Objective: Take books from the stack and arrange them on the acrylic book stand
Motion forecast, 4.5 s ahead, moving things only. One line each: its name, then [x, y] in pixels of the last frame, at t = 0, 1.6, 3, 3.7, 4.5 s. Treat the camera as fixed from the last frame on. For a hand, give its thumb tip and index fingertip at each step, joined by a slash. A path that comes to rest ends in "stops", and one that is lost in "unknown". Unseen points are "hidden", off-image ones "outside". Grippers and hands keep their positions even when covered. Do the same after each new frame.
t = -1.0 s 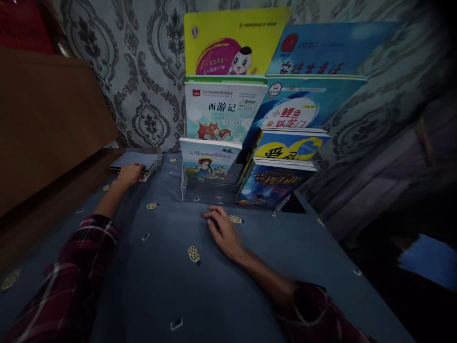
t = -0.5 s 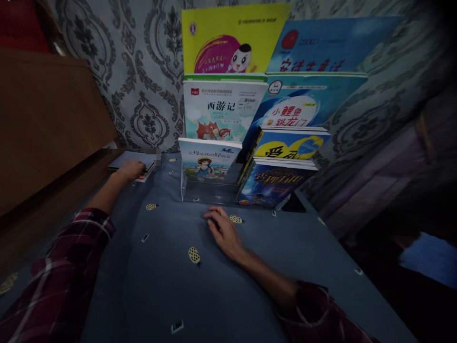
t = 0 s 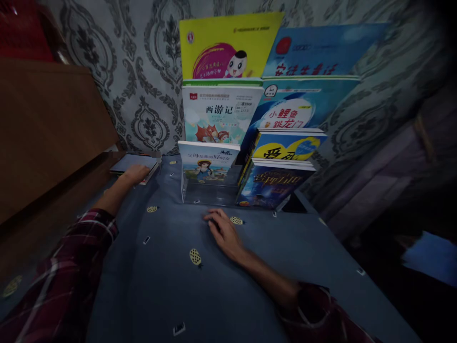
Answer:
light blue-gray notebook: [135, 165] [137, 204] [154, 281] [155, 278] [176, 251]
left hand: [146, 175]/[146, 176] [133, 194]/[129, 191] [181, 222]/[184, 210] [103, 234]/[100, 226] [171, 227]/[164, 229]
right hand: [210, 223]/[203, 222] [208, 223]/[200, 224] [196, 250]/[189, 237] [196, 249]/[191, 240] [209, 232]/[204, 239]

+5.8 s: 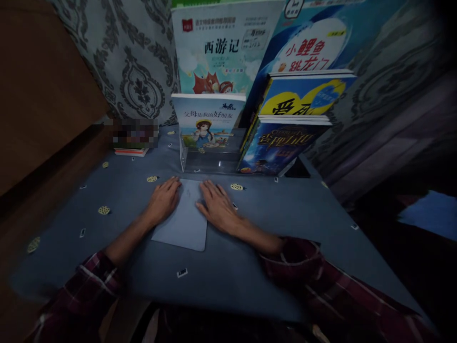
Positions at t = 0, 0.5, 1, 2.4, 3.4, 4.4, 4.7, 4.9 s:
light blue-gray notebook: [183, 213] [183, 213] [183, 213] [187, 212] [170, 210] [173, 213] [179, 210] [187, 203]
left hand: [176, 192]/[182, 186] [189, 213]/[202, 211] [186, 229]/[203, 233] [189, 225]/[184, 208] [196, 215]/[196, 212] [164, 201]/[159, 196] [170, 199]/[168, 187] [175, 194]/[174, 184]
right hand: [196, 203]/[197, 185] [207, 199]/[201, 185] [206, 199]/[200, 189] [208, 197]/[203, 187] [212, 201]/[201, 197] [208, 214]/[196, 212] [210, 206]/[198, 202] [212, 200]/[203, 195]

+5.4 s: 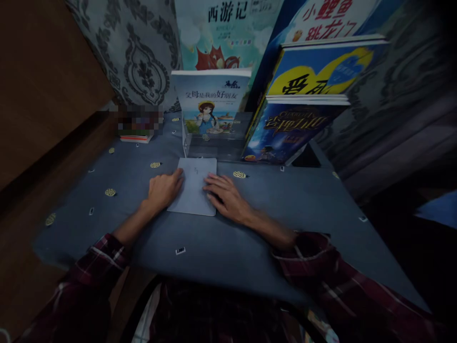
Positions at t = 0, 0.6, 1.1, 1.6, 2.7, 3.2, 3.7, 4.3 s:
light blue-gray notebook: [194, 186] [194, 185] [195, 185] [195, 185] [195, 185] [198, 184] [199, 173] [202, 191]
left hand: [182, 178]/[181, 171] [180, 177]/[182, 171] [194, 189]/[197, 180] [201, 195]/[206, 185] [178, 179]/[183, 170] [179, 180]/[186, 173] [182, 171]/[183, 168] [187, 187]/[184, 176]
right hand: [207, 195]/[199, 190] [199, 216]/[188, 216] [199, 207]/[192, 211] [209, 185]/[201, 188] [209, 186]/[205, 175] [209, 181]/[205, 178] [212, 178]/[209, 173] [211, 189]/[212, 186]

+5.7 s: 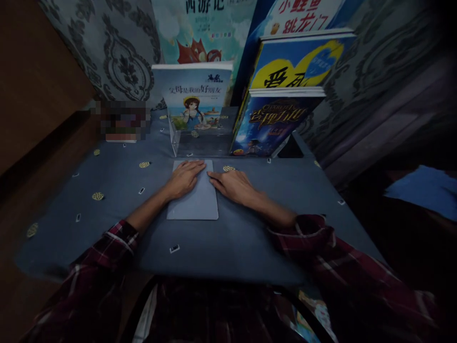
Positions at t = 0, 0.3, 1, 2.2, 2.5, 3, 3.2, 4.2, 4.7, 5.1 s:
left hand: [193, 177]/[206, 166] [194, 177]/[207, 166] [195, 194]/[199, 182] [180, 177]/[180, 170] [178, 174]/[181, 169] [178, 174]/[183, 167] [180, 183]/[184, 166] stops
right hand: [211, 181]/[208, 176] [212, 219]/[204, 214] [211, 211]/[207, 209] [208, 188]/[213, 162] [207, 183]/[203, 184] stops

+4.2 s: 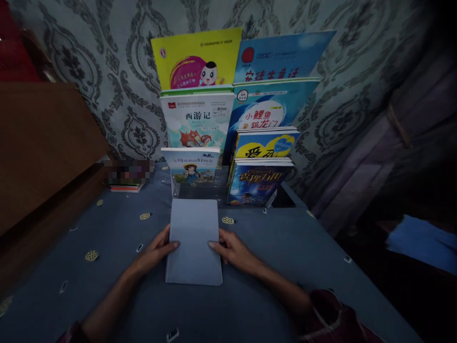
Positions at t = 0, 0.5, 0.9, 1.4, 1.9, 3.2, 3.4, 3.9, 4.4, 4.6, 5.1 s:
light blue-gray notebook: [194, 241] [194, 242] [196, 241] [198, 226] [196, 225] [191, 182] [190, 174] [190, 144] [191, 149] [192, 154] [194, 167]
left hand: [179, 241]/[183, 219] [178, 243]/[183, 221] [181, 243]/[186, 220] [185, 222]/[192, 205] [181, 225]/[186, 206] [178, 190]/[179, 175] [178, 182]/[179, 168] [179, 158]/[178, 143] [179, 161]/[179, 154] [179, 162]/[175, 161] [178, 166]/[174, 162]
right hand: [206, 243]/[202, 239] [207, 242]/[200, 238] [207, 242]/[203, 238] [209, 236]/[207, 231] [209, 233]/[207, 229] [205, 186]/[203, 185] [205, 178]/[203, 177] [207, 153]/[205, 151] [210, 156]/[208, 155] [210, 159]/[209, 158] [209, 168]/[209, 168]

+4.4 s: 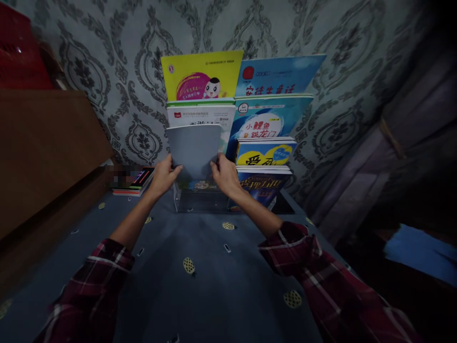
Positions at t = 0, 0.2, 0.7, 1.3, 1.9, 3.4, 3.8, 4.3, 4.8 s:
light blue-gray notebook: [194, 155] [195, 161] [196, 173] stops
left hand: [182, 167]/[182, 160] [182, 167]/[178, 167] [181, 171]/[177, 168] [180, 169]/[176, 163] [178, 170]/[176, 166] [176, 167]/[175, 167] [176, 166]/[176, 169] stops
right hand: [212, 163]/[210, 162] [212, 166]/[211, 164] [211, 174]/[210, 174] [213, 174]/[214, 168] [215, 171]/[214, 166] [216, 173]/[212, 169] stops

